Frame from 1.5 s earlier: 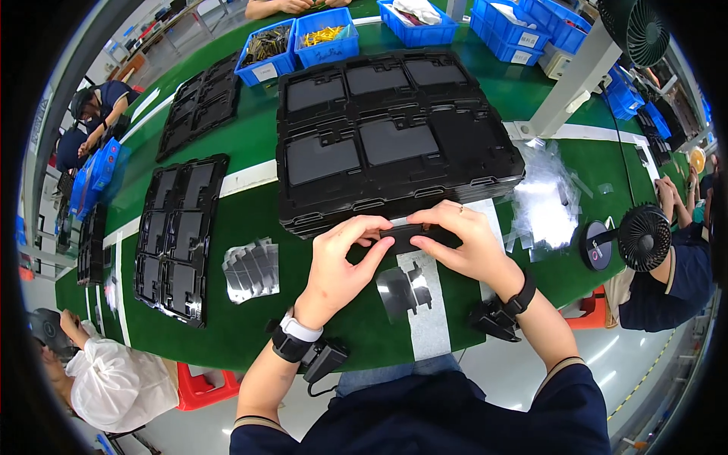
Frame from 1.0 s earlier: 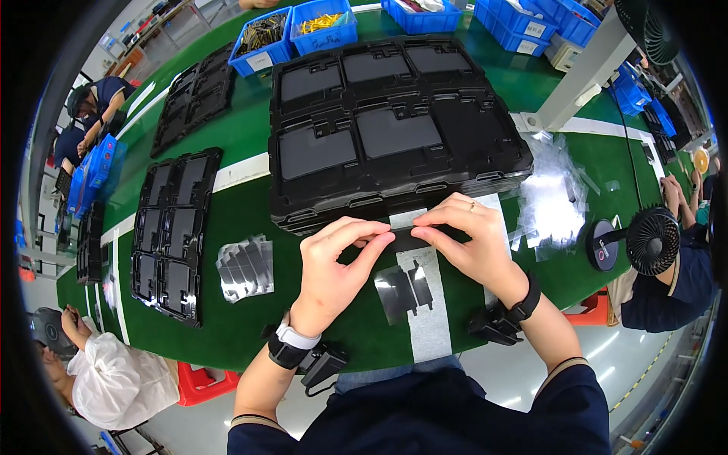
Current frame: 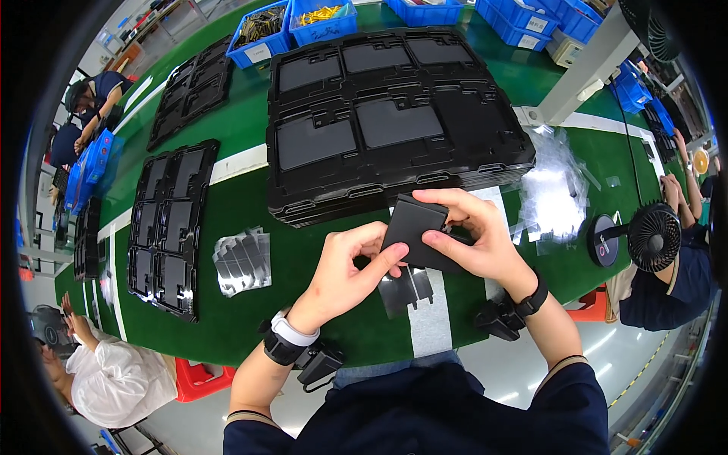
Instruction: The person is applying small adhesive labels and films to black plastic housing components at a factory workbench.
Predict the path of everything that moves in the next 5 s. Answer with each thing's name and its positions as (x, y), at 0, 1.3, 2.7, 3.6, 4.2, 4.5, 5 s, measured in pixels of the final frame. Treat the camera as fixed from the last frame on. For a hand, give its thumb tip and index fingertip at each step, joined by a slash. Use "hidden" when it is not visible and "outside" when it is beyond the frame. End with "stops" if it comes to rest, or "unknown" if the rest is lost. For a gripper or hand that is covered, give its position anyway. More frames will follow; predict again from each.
flat black L-shaped component: (419, 235) (457, 290) (460, 300) (384, 235) (388, 238) (396, 258) (396, 255)
clear film sheet with black labels: (405, 289) (406, 292) (408, 298) (396, 200) (394, 203) (401, 199) (405, 188)
left hand: (406, 248)/(404, 247) (403, 274)/(401, 257) (407, 284)/(405, 268) (383, 234)/(375, 217) (382, 240)/(373, 217) (389, 252)/(383, 225) (387, 244)/(386, 223)
right hand: (427, 239)/(417, 191) (452, 311)/(442, 276) (457, 339)/(440, 294) (418, 230)/(429, 204) (428, 222)/(426, 215) (431, 225)/(427, 229) (410, 257)/(398, 238)

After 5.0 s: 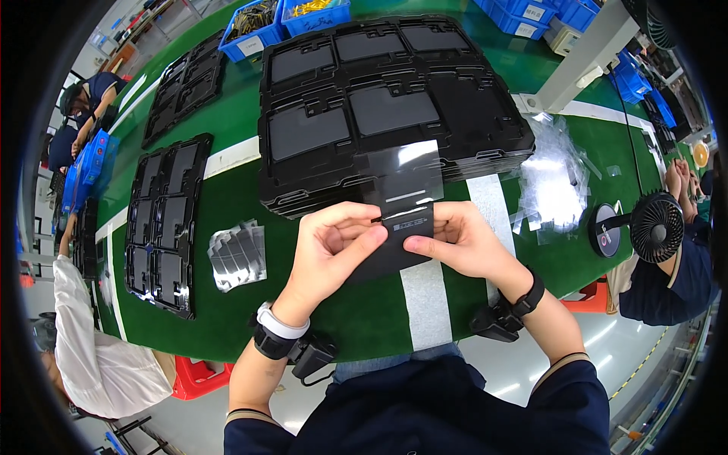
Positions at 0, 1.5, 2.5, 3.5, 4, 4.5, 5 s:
flat black L-shaped component: (392, 246) (391, 242) (391, 239) (387, 247) (385, 223) (378, 223) (379, 240)
clear film sheet with black labels: (400, 176) (390, 167) (392, 170) (388, 189) (427, 161) (393, 300) (393, 300)
left hand: (383, 234)/(381, 213) (368, 221)/(376, 207) (381, 232)/(377, 216) (378, 236)/(371, 235) (376, 221)/(376, 212) (361, 210)/(362, 208) (370, 221)/(367, 226)
right hand: (407, 248)/(395, 228) (410, 235)/(398, 220) (408, 235)/(398, 221) (400, 252)/(392, 239) (453, 188)/(446, 191) (413, 243)/(414, 215) (419, 241)/(405, 204)

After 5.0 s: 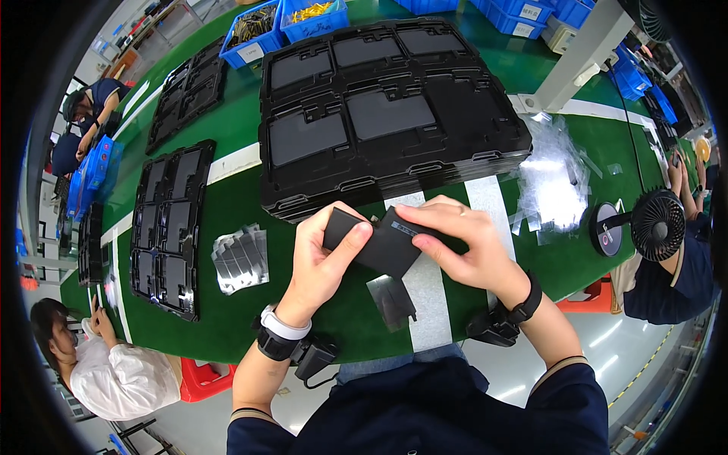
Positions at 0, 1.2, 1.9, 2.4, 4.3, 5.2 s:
flat black L-shaped component: (378, 242) (376, 255) (409, 224) (409, 228) (465, 98) (465, 98)
clear film sheet with black labels: (392, 301) (392, 301) (392, 301) (392, 301) (392, 300) (410, 273)
left hand: (368, 224)/(366, 229) (374, 234)/(367, 241) (365, 216)/(385, 219) (382, 233)/(384, 228) (392, 229)/(393, 224) (403, 270)/(406, 262)
right hand: (417, 242)/(402, 207) (411, 243)/(429, 252) (415, 224)/(411, 200) (416, 225)/(425, 192) (418, 304)/(410, 271) (425, 260)/(426, 253)

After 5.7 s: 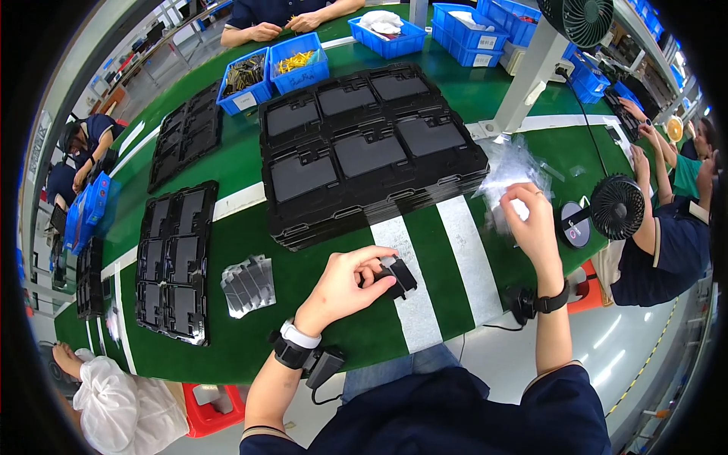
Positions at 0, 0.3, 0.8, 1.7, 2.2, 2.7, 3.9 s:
flat black L-shaped component: (370, 151) (370, 151) (367, 147) (386, 243) (388, 243) (388, 244) (425, 277)
clear film sheet with black labels: (397, 276) (391, 277) (395, 284) (396, 284) (396, 284) (396, 284) (401, 293)
left hand: (391, 285)/(395, 260) (387, 278)/(388, 256) (390, 283)/(392, 269) (371, 248)/(368, 232) (372, 247)/(371, 237) (372, 244)/(370, 235) (399, 276)/(402, 269)
right hand: (505, 210)/(507, 203) (469, 195)/(470, 172) (386, 161)/(393, 134) (402, 240)/(404, 228) (403, 237)/(405, 229) (399, 239)/(400, 226) (439, 286)/(420, 250)

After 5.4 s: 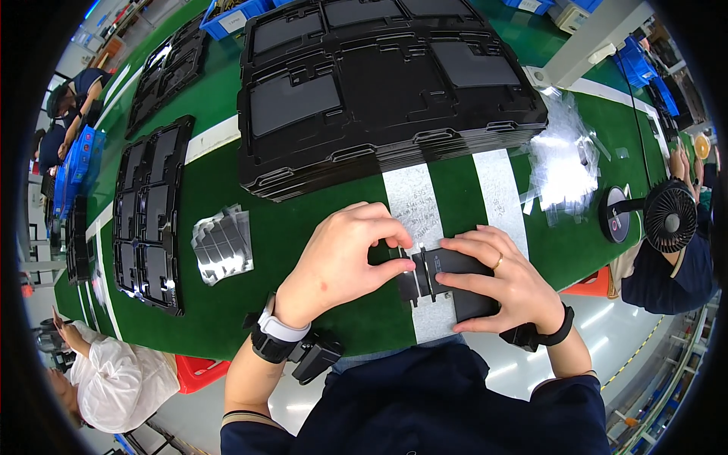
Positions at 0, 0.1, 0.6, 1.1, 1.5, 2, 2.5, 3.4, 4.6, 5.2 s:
flat black L-shaped component: (464, 284) (464, 285) (393, 206) (380, 208) (389, 222) (391, 233) (418, 274) hidden (390, 230) (389, 213)
clear film sheet with black labels: (416, 276) (416, 277) (375, 178) (395, 180) (400, 176) (402, 184) (404, 185) hidden (398, 177) (426, 152)
left hand: (406, 264)/(404, 247) (406, 265)/(405, 244) (393, 227)/(378, 197) (379, 205)/(373, 181) (383, 214)/(374, 189) (391, 227)/(384, 202) (375, 206)/(385, 202) unknown
right hand: (461, 327)/(446, 283) (461, 327)/(446, 283) (404, 248)/(418, 168) (424, 193)/(417, 176) (433, 198)/(429, 189) (411, 228)/(400, 212) (431, 254)/(408, 232) unknown

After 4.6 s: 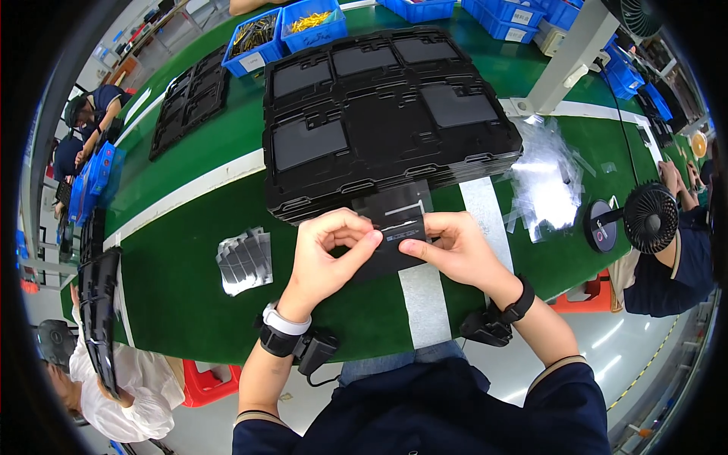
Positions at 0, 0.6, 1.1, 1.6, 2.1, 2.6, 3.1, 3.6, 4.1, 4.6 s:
flat black L-shaped component: (389, 249) (388, 234) (387, 233) (380, 235) (378, 251) (385, 251) (380, 265) (403, 230) (405, 237) (386, 214)
clear film sheet with black labels: (395, 205) (415, 183) (421, 187) (386, 300) stops
left hand: (376, 238)/(373, 234) (378, 227)/(377, 226) (379, 227)/(374, 227) (370, 228)/(369, 230) (371, 236)/(368, 240) (377, 244)/(371, 244) (377, 248)/(367, 255) (364, 216)/(387, 215) (386, 236)/(386, 230) (371, 223)/(371, 214)
right hand: (402, 245)/(398, 239) (433, 215)/(428, 225) (442, 204)/(444, 213) (416, 246)/(415, 218) (411, 247)/(395, 222) (423, 235)/(421, 235) (415, 266)/(426, 265) (417, 238)/(419, 224) (414, 235)/(413, 198) (414, 230)/(413, 205)

